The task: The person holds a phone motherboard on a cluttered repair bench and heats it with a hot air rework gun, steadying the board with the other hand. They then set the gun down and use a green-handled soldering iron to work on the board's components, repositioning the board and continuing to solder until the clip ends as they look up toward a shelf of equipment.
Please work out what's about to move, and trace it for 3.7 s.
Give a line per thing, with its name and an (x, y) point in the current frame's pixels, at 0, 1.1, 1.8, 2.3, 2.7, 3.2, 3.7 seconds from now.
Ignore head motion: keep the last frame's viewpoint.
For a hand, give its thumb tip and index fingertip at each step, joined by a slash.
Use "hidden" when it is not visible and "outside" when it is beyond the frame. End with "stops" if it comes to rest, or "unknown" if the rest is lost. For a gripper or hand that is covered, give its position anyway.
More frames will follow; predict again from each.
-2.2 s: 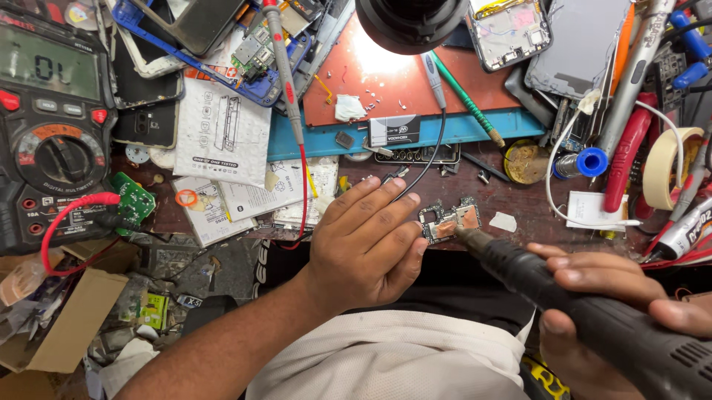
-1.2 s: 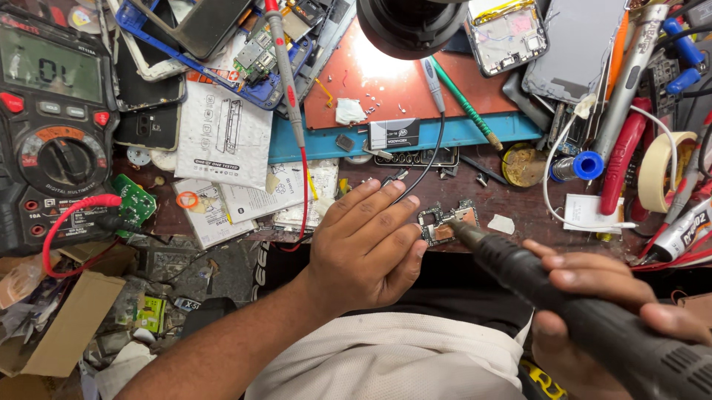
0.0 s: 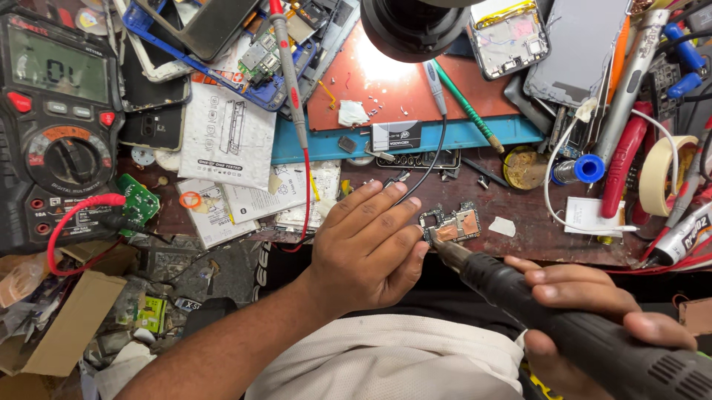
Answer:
black hot air gun: (570, 324) (581, 315) (572, 322) (578, 313) (580, 320) (584, 317) (590, 308)
right hand: (532, 322)/(637, 302) (534, 316)/(634, 293) (528, 317)/(627, 297) (533, 319)/(635, 298) (539, 317)/(602, 289) (538, 320)/(634, 296) (540, 303)/(624, 278)

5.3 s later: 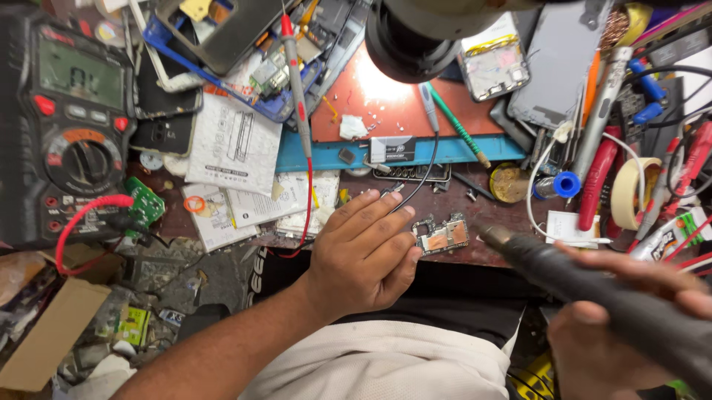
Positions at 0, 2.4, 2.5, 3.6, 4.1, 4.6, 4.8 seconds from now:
green-handled pen-shaped tool: (458, 127) (458, 127) (458, 127) (589, 269) (509, 298) (500, 303) (500, 303)
left hand: (412, 249)/(406, 239) (393, 236)/(393, 228) (394, 236)/(393, 228) (418, 263)/(405, 224) stops
right hand: (626, 295)/(663, 275) outside outside (529, 253)/(539, 260) (453, 273)/(469, 274) (446, 274)/(465, 281) (446, 274)/(464, 281)

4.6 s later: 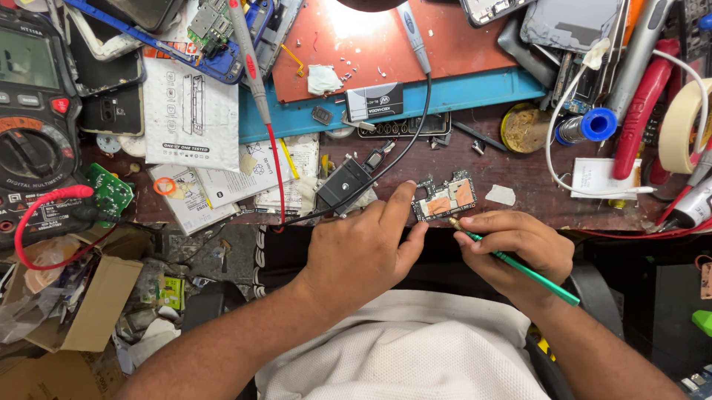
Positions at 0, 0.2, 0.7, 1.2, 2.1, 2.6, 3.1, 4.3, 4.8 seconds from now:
green-handled pen-shaped tool: (517, 264) (517, 265) (516, 266) (531, 268) (551, 247) (547, 246) (546, 245) (558, 239) (554, 247)
left hand: (421, 228)/(405, 186) (422, 229)/(405, 187) (422, 229)/(405, 187) (426, 239)/(410, 181) (427, 237)/(409, 181) (426, 234)/(407, 185) (426, 234)/(406, 187) (421, 217)/(402, 217) (426, 228)/(413, 174)
right hand: (456, 236)/(477, 243) (456, 236)/(476, 243) (456, 235)/(477, 244) (474, 234)/(497, 246) (492, 220)/(512, 226) (486, 220)/(505, 226) (483, 219)/(503, 225) (498, 220)/(518, 213) (491, 239)/(509, 218)

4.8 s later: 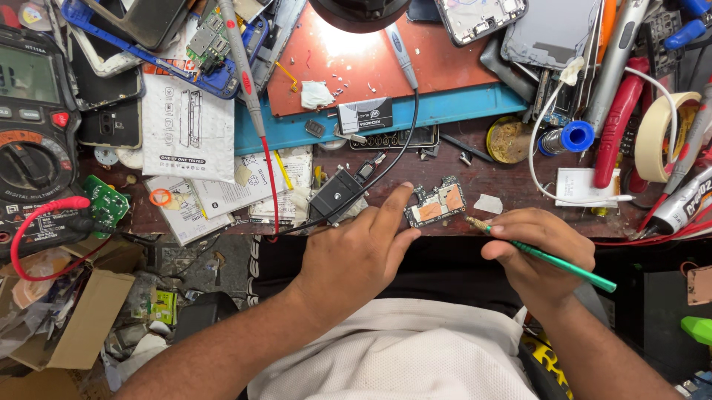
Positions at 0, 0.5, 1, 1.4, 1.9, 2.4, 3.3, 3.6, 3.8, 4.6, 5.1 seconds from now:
green-handled pen-shaped tool: (542, 254) (548, 235) (543, 237) (527, 249) (525, 249) (527, 246) (528, 238) stops
left hand: (418, 238)/(404, 185) (414, 229)/(420, 192) (398, 222)/(421, 185) (396, 224)/(425, 179) (393, 223)/(427, 178) (392, 224)/(426, 179) (393, 215)/(397, 186) (383, 220)/(393, 186) stops
right hand: (481, 248)/(498, 226) (495, 222)/(500, 216) (488, 232)/(497, 222) (474, 228)/(490, 229) (472, 229)/(487, 230) (473, 227)/(486, 228) (476, 224)/(487, 222) (474, 223)/(484, 219) (477, 222)/(487, 222) (478, 222)/(486, 218) (473, 220)/(483, 216)

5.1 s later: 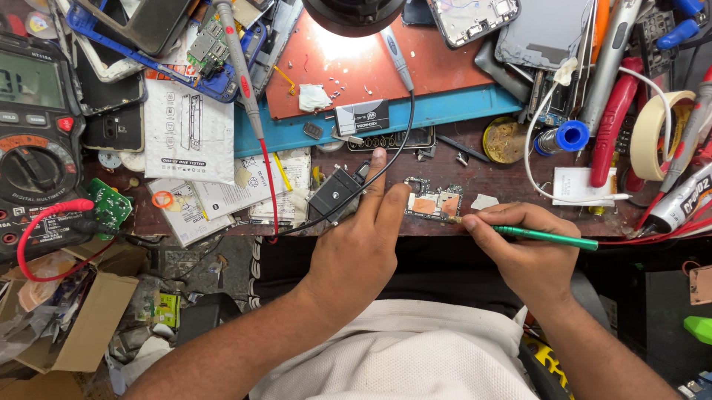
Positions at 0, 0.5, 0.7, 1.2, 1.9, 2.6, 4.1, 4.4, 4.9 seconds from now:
green-handled pen-shaped tool: (525, 233) (527, 231) (527, 233) (526, 234) (512, 257) (470, 272) (487, 275) (493, 267) (485, 254)
left hand: (381, 215)/(393, 185) (386, 218)/(391, 203) (386, 218)/(394, 209) (387, 217)/(397, 203) (407, 227)/(405, 199) (410, 231)/(395, 220) (399, 224)/(391, 220) (422, 230)/(405, 225) (315, 133)/(316, 112)
right hand: (472, 220)/(481, 216) (474, 221)/(482, 218) (475, 221)/(483, 217) (472, 221)/(482, 218) (466, 238)/(478, 231) (436, 247)/(445, 238) (452, 244)/(467, 245) (457, 235)/(470, 234) (454, 228)/(462, 223)

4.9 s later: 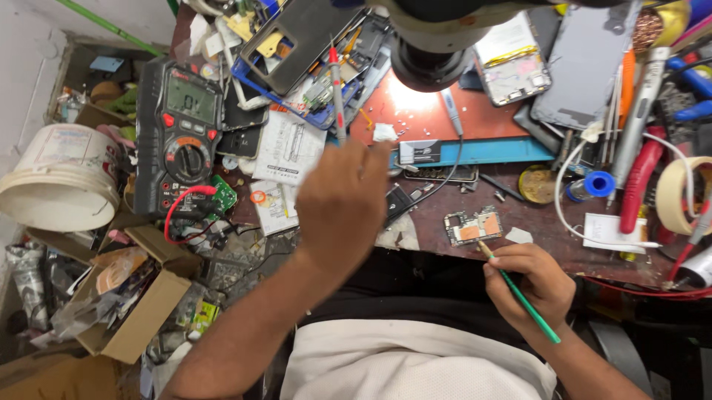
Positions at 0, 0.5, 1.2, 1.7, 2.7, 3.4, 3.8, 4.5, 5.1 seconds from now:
green-handled pen-shaped tool: (518, 293) (514, 294) (513, 299) (513, 306) (497, 313) (498, 311) stops
crumpled white tissue wad: (385, 132) (380, 129) (446, 228) (447, 224) stops
left hand: (379, 162)/(383, 145) (378, 133)/(365, 126) (437, 250)/(441, 234) (437, 248)/(442, 229) (438, 251)/(444, 231) stops
right hand: (490, 266)/(498, 261) (485, 266)/(492, 259) (485, 269)/(492, 264) (479, 273)/(493, 271) (470, 277)/(480, 278) stops

